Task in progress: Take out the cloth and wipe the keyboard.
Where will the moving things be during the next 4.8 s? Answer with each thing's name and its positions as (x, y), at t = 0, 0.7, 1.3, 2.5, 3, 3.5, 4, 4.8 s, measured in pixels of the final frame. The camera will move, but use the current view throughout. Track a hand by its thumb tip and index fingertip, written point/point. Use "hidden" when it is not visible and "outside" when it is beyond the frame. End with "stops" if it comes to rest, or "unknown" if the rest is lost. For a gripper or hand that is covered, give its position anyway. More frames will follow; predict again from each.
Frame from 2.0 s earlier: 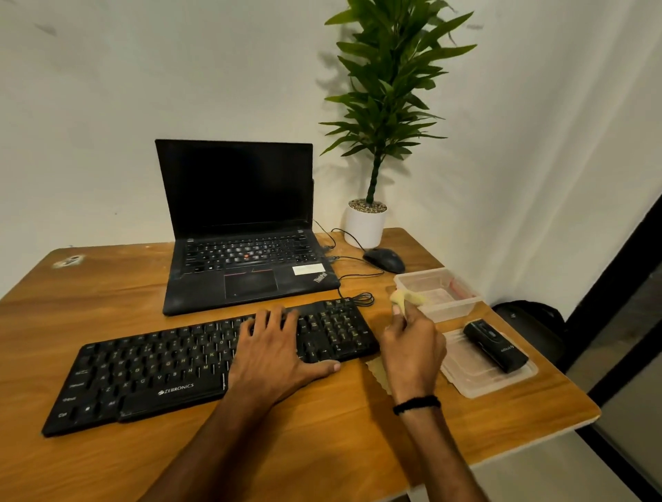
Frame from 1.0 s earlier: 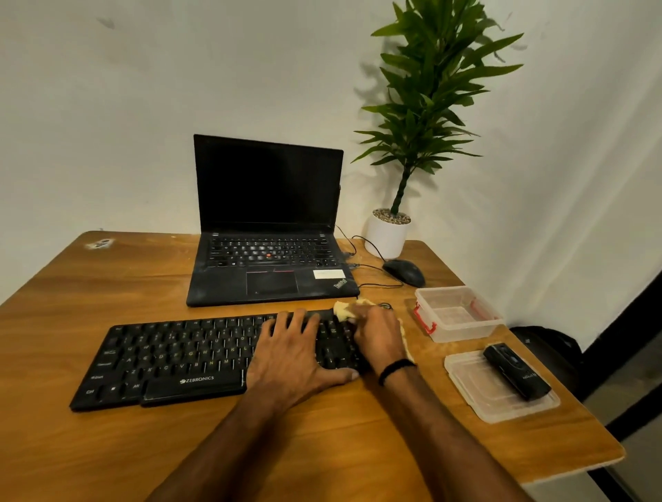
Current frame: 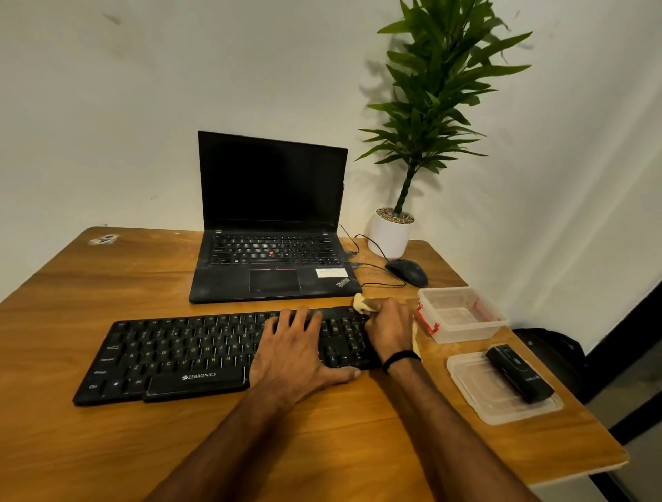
yellow cleaning cloth: (366, 305) (379, 309) (374, 337) (376, 333) (411, 324) (385, 327) (381, 325) (416, 292)
left hand: (360, 372)/(321, 312) (359, 372)/(319, 314) (352, 361)/(320, 310) (348, 359)/(320, 310) (359, 371)/(319, 308) stops
right hand: (370, 316)/(365, 298) (348, 311)/(342, 300) (348, 354)/(340, 325) (341, 310)/(339, 307) (442, 298)/(436, 293) (359, 337)/(357, 314) (375, 349)/(369, 321) (411, 305)/(407, 298)

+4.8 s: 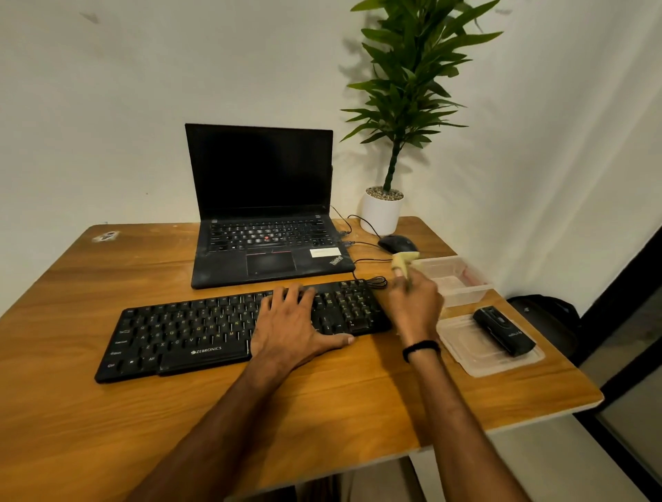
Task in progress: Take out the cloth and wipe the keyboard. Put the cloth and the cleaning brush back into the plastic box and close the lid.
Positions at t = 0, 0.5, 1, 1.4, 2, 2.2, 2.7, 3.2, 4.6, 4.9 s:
yellow cleaning cloth: (403, 263) (371, 312) (370, 310) (359, 305) (490, 299) (478, 384) (471, 383) (471, 383) (401, 326) (385, 331)
black external keyboard: (243, 326) (243, 326) (243, 326) (243, 326) (243, 326) (243, 326) (295, 306) (295, 304) (292, 318) (292, 318)
left hand: (354, 337)/(313, 287) (343, 331)/(313, 284) (344, 330)/(315, 284) (350, 333)/(314, 286) (343, 335)/(298, 285) (285, 320)/(214, 286) (253, 342)/(166, 305) (247, 334)/(167, 309) (373, 307)/(380, 304) (374, 287)/(371, 292)
right hand: (397, 274)/(394, 268) (339, 324)/(334, 306) (340, 325)/(333, 304) (353, 323)/(344, 302) (481, 320)/(488, 295) (407, 372)/(417, 360) (356, 316)/(395, 299) (355, 310)/(385, 302) (432, 292)/(429, 287) (410, 295)/(415, 287)

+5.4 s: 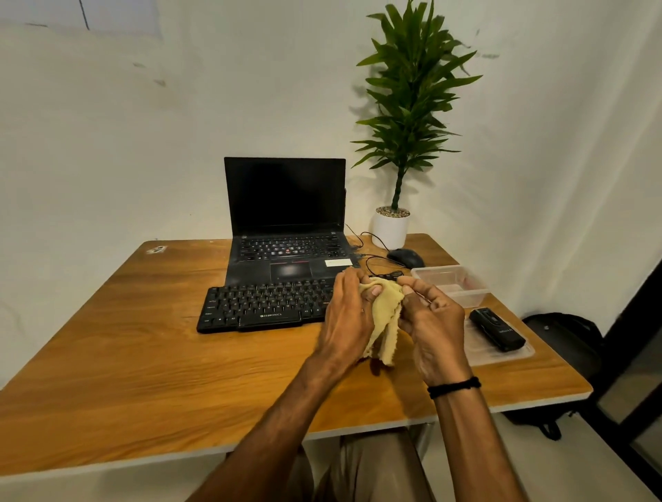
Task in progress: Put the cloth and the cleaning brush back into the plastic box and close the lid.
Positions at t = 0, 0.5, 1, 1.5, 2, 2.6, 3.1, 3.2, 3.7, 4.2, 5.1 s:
yellow cleaning cloth: (385, 316) (376, 324) (352, 311) (346, 305) (349, 311) (357, 323) (347, 289) (349, 271) (336, 353) (328, 350) (359, 324)
left hand: (375, 284)/(368, 280) (373, 282)/(363, 282) (368, 274)/(358, 271) (351, 264)/(346, 261) (332, 272)/(345, 272) (341, 301)/(339, 289) (340, 263)/(334, 251) (337, 262)/(337, 242) (316, 337)/(320, 318) (316, 337)/(301, 348) (342, 314)/(337, 323)
right hand: (403, 290)/(400, 281) (399, 289)/(401, 271) (379, 281)/(382, 279) (375, 278)/(374, 277) (377, 282)/(371, 276) (376, 277)/(373, 276) (376, 254)/(373, 251) (374, 263)/(369, 258) (346, 329)/(344, 329) (345, 337)/(368, 347) (369, 320)/(374, 322)

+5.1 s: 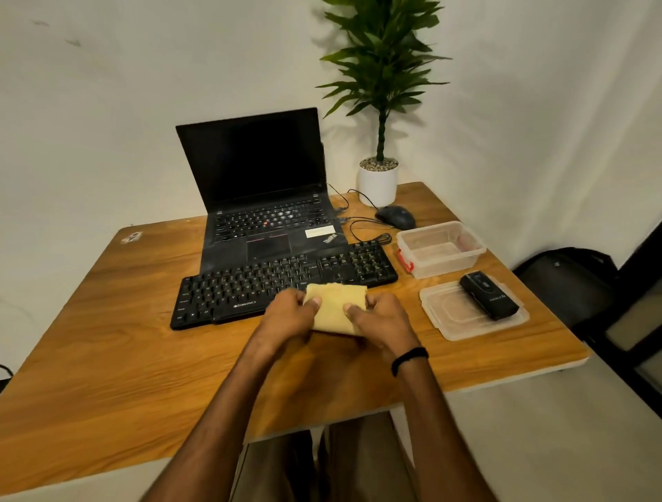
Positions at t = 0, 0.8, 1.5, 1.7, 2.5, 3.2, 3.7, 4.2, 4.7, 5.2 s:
yellow cleaning cloth: (335, 308) (438, 247) (431, 250) (431, 250) hidden hidden hidden hidden hidden hidden
black cleaning brush: (488, 295) (488, 295) (468, 235) (432, 237) (434, 246) stops
clear plastic lid: (473, 307) (473, 307) (473, 307) (473, 307) (474, 284) (442, 240) (444, 238) (443, 238) (441, 239) (435, 233)
left hand: (318, 298)/(312, 308) (425, 244)/(411, 226) (408, 244)/(402, 230) (407, 245)/(402, 232) (429, 280)/(429, 292) (418, 241)/(403, 233) (414, 241)/(396, 229) (417, 235)/(406, 237) (412, 236)/(406, 233) (407, 234)/(405, 238)
right hand: (345, 304)/(352, 304) (454, 234)/(461, 227) (467, 259)/(466, 227) (440, 253)/(424, 232) (518, 250)/(522, 286) (473, 234)/(475, 229) (469, 229)/(479, 237) (475, 228)/(481, 249) (469, 228)/(472, 227) (470, 223)/(473, 225)

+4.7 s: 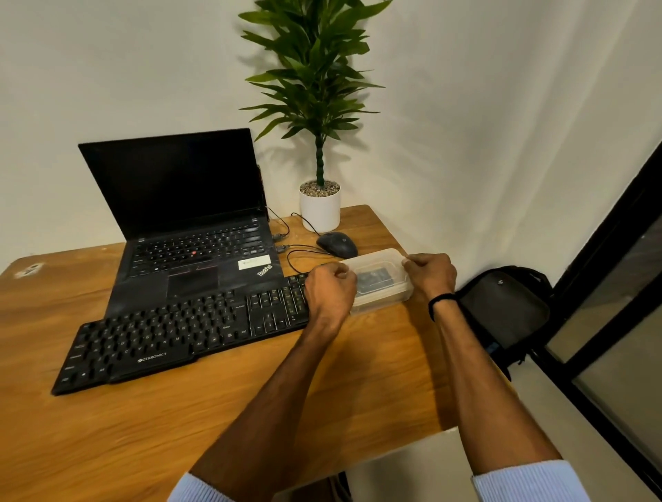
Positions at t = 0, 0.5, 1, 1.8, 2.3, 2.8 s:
left hand: (346, 271)/(341, 266) (341, 269)/(340, 273) (337, 276)/(337, 288) (341, 276)/(337, 289) (346, 275)/(313, 274) (342, 276)/(321, 255)

